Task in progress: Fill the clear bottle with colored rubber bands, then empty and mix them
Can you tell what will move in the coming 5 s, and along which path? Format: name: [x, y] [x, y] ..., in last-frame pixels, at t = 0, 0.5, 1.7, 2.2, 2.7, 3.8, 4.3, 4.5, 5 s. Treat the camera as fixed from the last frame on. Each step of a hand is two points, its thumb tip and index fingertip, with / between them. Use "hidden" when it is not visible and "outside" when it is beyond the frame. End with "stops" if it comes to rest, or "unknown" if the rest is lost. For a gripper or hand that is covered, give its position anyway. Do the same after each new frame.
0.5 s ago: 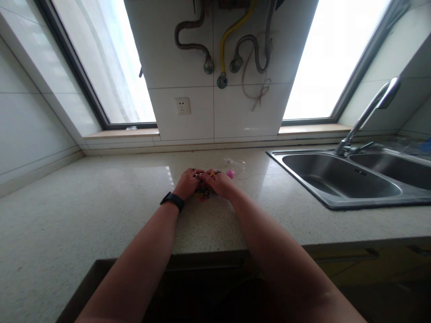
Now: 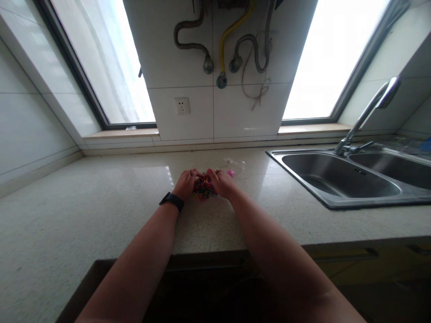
left hand: [195, 170]/[204, 176] [200, 173]/[202, 180] [198, 179]/[206, 165] [208, 183]/[217, 173] [209, 181]/[218, 176] [192, 169]/[198, 171] [196, 173]/[199, 178] [198, 173]/[201, 176] [193, 169]/[200, 171]
right hand: [208, 170]/[206, 181] [206, 172]/[210, 183] [205, 175]/[207, 181] [205, 183]/[204, 182] [205, 183]/[203, 181] [203, 181]/[205, 169] [198, 196]/[201, 177] [200, 192]/[201, 179] [205, 186]/[202, 178]

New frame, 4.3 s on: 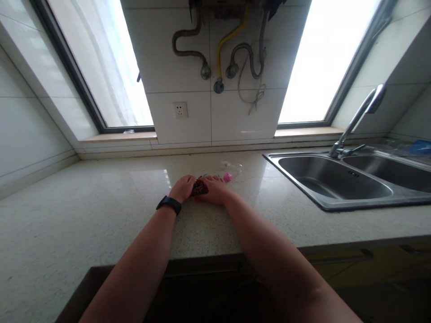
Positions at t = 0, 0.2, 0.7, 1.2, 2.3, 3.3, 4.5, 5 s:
left hand: [194, 177]/[196, 181] [195, 177]/[198, 180] [191, 173]/[198, 175] [191, 172]/[196, 172] [200, 186]/[200, 177] [199, 191]/[200, 189] [199, 175]/[198, 176] [197, 172]/[195, 178]
right hand: [196, 199]/[198, 180] [197, 196]/[198, 182] [203, 189]/[199, 181] [203, 180]/[203, 175] [201, 184]/[199, 172] [204, 192]/[201, 185] [206, 172]/[205, 174] [208, 170]/[208, 176]

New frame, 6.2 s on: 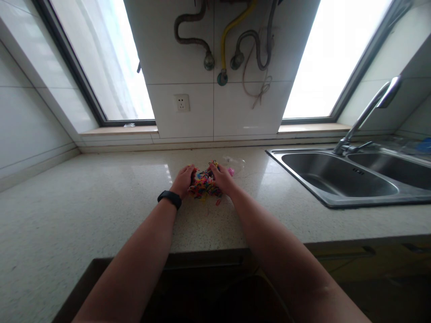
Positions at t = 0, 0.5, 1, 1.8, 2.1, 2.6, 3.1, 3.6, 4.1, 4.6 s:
left hand: [196, 165]/[195, 173] [195, 167]/[197, 170] [193, 167]/[199, 168] [195, 165]/[201, 166] [196, 167]/[203, 172] [196, 168]/[200, 173] stops
right hand: [211, 164]/[209, 171] [210, 168]/[205, 168] [210, 171]/[206, 165] [206, 172]/[204, 165] [201, 187]/[202, 168] [200, 200]/[199, 170] [195, 195]/[196, 183] [202, 191]/[202, 184] [206, 176]/[207, 174] [207, 170]/[208, 173]

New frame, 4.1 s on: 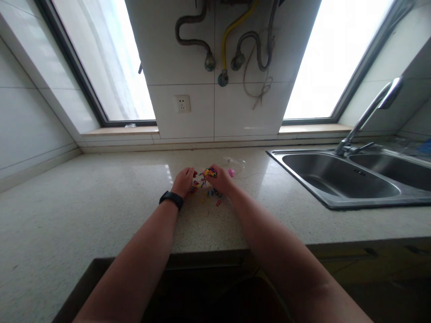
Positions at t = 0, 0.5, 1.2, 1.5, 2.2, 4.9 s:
pile of colored rubber bands: [207, 179] [207, 180] [208, 184] stops
left hand: [193, 168]/[197, 175] [193, 168]/[197, 175] [193, 168]/[197, 174] [193, 169]/[197, 175] [193, 168]/[196, 175] [205, 173]/[212, 181]

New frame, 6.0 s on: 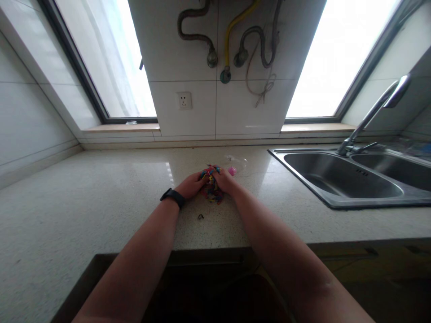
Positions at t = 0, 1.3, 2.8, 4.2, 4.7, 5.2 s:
left hand: [211, 177]/[213, 178] [210, 180]/[211, 176] [206, 172]/[202, 179] [200, 166]/[202, 175] [204, 171]/[208, 173] [207, 172]/[214, 175]
right hand: [210, 168]/[207, 173] [214, 164]/[207, 172] [211, 169]/[208, 174] [206, 174]/[204, 168] [202, 180]/[203, 170] [203, 181]/[202, 173]

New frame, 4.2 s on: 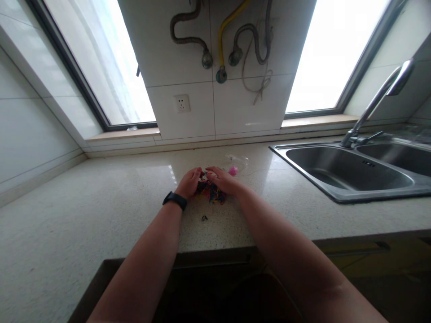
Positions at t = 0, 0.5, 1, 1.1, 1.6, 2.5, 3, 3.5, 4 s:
left hand: [200, 168]/[204, 177] [205, 173]/[209, 174] [208, 174]/[215, 175] [207, 173]/[215, 175] [207, 173]/[216, 175] [208, 174]/[216, 176] [208, 175]/[216, 176] [208, 175]/[216, 177] [205, 171]/[212, 174]
right hand: [207, 176]/[205, 170] [204, 182]/[204, 171] [205, 183]/[204, 174] [205, 183]/[203, 175] [205, 183]/[203, 177] [205, 183]/[204, 179] [205, 183]/[204, 180] [205, 184]/[205, 181] [207, 175]/[205, 172]

